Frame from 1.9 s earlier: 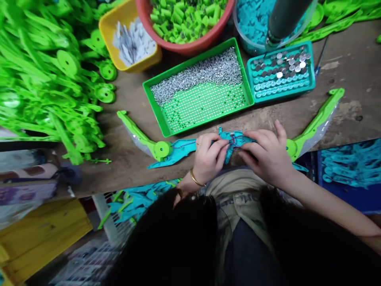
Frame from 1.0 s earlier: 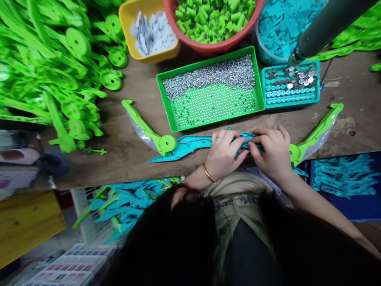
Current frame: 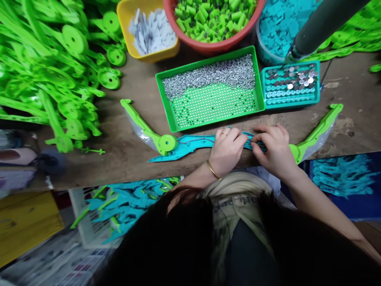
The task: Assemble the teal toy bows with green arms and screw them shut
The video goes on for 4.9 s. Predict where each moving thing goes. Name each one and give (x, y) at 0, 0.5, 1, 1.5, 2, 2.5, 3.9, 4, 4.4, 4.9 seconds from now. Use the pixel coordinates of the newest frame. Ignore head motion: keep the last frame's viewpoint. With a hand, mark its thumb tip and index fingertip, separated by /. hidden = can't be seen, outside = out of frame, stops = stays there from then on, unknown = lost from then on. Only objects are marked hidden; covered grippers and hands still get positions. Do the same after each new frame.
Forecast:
teal toy bow body with green arms: (238, 140) (240, 140) (240, 139) (241, 139) (239, 140) (238, 139) (234, 141) (240, 137) (243, 144) (250, 137)
left hand: (247, 140)/(245, 142) (246, 142)/(247, 141) (247, 142)/(248, 140) (247, 141)/(247, 142) (247, 142)/(247, 142) (246, 143)/(247, 141) (158, 140)/(157, 133) (137, 135)/(138, 130) (143, 8)/(147, 9) (207, 146)/(208, 140)
right hand: (252, 143)/(252, 142) (254, 140)/(252, 141) (253, 140)/(251, 141) (253, 141)/(251, 142) (254, 138)/(252, 139) (254, 141)/(251, 140) (261, 151)/(264, 136) (266, 148)/(269, 132) (289, 145)/(289, 129) (219, 142)/(218, 139)

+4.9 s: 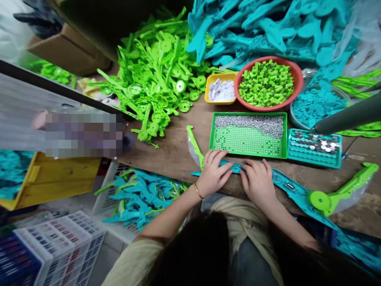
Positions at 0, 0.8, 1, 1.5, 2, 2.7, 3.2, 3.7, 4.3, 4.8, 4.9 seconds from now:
teal toy bow body with green arms: (268, 176) (268, 180) (272, 184) (256, 181) stops
teal bow cover shell: hidden hidden hidden outside (169, 48) (136, 74) (160, 64) (156, 104) (184, 193) (217, 220) (221, 219)
small green peg with spring: hidden hidden hidden hidden hidden (207, 148) (209, 162) (228, 175) (240, 245) hidden hidden
left hand: (231, 170)/(233, 166) (230, 174)/(233, 165) (218, 140)/(219, 134) (209, 46)/(202, 39) (128, 73)/(128, 69) (180, 134)/(205, 138) (194, 135)/(215, 134) (141, 141)/(157, 129) (88, 176)/(105, 175) (161, 179)/(172, 176) (156, 175)/(179, 172)
right hand: (241, 171)/(240, 168) (235, 177)/(239, 169) (245, 179)/(245, 170) (283, 191)/(281, 182) (259, 90)/(259, 89) (210, 155)/(207, 150) (208, 162)/(203, 159) (211, 151)/(214, 153) (255, 100)/(254, 97) unknown

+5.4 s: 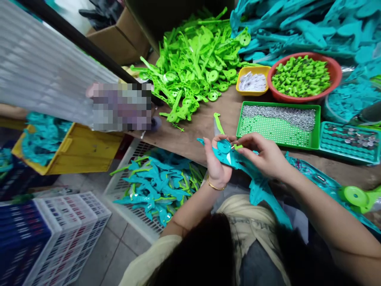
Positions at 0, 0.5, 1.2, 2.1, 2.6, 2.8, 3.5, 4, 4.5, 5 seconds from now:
teal toy bow body with green arms: (295, 165) (295, 165) (295, 165) (295, 165) (295, 165) (295, 165) (283, 174) (284, 172) (285, 170) (307, 175)
teal bow cover shell: (260, 185) (258, 187) (253, 175) (264, 156) (305, 162) (297, 164) (287, 167) (287, 168) (293, 168) (312, 175)
small green peg with spring: (237, 147) (225, 150) (186, 142) hidden hidden hidden hidden hidden hidden hidden
left hand: (203, 134)/(224, 139) (205, 134)/(226, 140) (152, 126)/(186, 109) unknown
right hand: (239, 148)/(237, 145) (226, 152)/(222, 151) (266, 196)/(255, 196) (312, 177)/(310, 148) (347, 186)/(346, 166) (344, 192)/(338, 166) (323, 186)/(324, 164) (316, 189)/(322, 168) outside/(377, 210) outside/(372, 233)

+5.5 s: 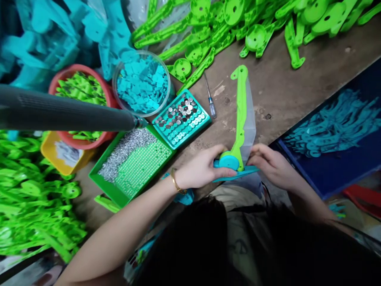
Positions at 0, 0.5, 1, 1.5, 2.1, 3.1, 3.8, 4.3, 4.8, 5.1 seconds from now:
teal toy bow body with green arms: (186, 187) (187, 189) (189, 184) (194, 181) (205, 174) (220, 161) (226, 156) (216, 149) (211, 166) (203, 166)
teal bow cover shell: (185, 187) (193, 188) (200, 183) (199, 183) (201, 180) (207, 174) (213, 175) (202, 164) (196, 180) (188, 179)
left hand: (239, 174)/(227, 162) (246, 177)/(236, 161) (252, 171)/(241, 152) (251, 156)/(231, 145) (217, 151)/(207, 162) (195, 183)/(188, 190) (193, 190)/(187, 192) (177, 185)/(176, 190) (167, 203)/(170, 206) (162, 201)/(164, 206)
right hand: (244, 158)/(247, 163) (255, 168)/(252, 170) (259, 167)/(254, 163) (275, 150)/(261, 152) (254, 154)/(249, 153) (202, 185)/(213, 182) (172, 243)/(187, 226) (157, 260)/(176, 243) (135, 65)/(138, 69) (168, 144)/(175, 136)

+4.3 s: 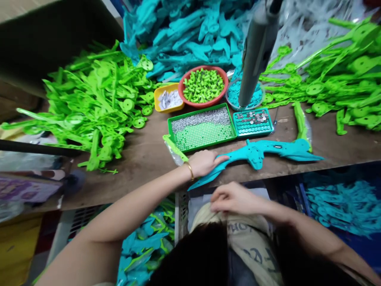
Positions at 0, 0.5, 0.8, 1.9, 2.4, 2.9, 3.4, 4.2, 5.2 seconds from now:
teal toy bow body with green arms: (254, 156) (242, 165) (232, 163) (232, 162) (232, 162) (232, 162) (232, 162) (235, 166) (235, 163)
teal bow cover shell: (254, 153) (242, 163) (232, 161) stops
small teal battery cover: hidden hidden (259, 134) (250, 148) (250, 149) (249, 149) (249, 149) (251, 153) hidden
left hand: (229, 157)/(215, 164) (214, 165)/(202, 174) (205, 164)/(195, 172) (205, 165)/(194, 173) (205, 165)/(194, 173) (205, 164)/(194, 173) (204, 165)/(194, 173) (206, 170)/(194, 174) (207, 160)/(200, 160)
right hand: (209, 190)/(214, 194) (254, 84)/(253, 86) (254, 125)/(255, 125) (248, 151)/(250, 152) (249, 150)/(250, 152) (247, 152)/(249, 154) (247, 152)/(250, 153) (249, 156)/(248, 154) unknown

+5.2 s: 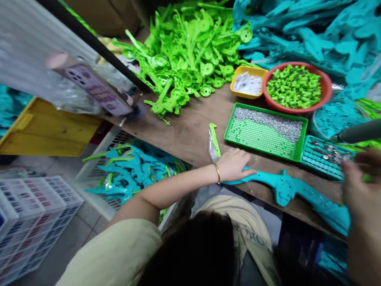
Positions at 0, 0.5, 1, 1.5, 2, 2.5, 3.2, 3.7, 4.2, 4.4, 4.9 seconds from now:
teal toy bow body with green arms: (285, 189) (274, 180) (274, 180) (271, 183) (269, 182) (269, 179) (273, 169) (273, 170) (272, 169) (272, 165) (275, 167)
teal bow cover shell: (285, 187) (274, 179) (274, 179) (271, 182) (269, 181) (269, 178) (274, 167) (274, 169) (273, 167) (272, 164) (276, 165)
dark gray electric screwdriver: (363, 132) (295, 106) (283, 104) (272, 94) (265, 96) (261, 86) (280, 104) (272, 117) (281, 108) (285, 104) (272, 109)

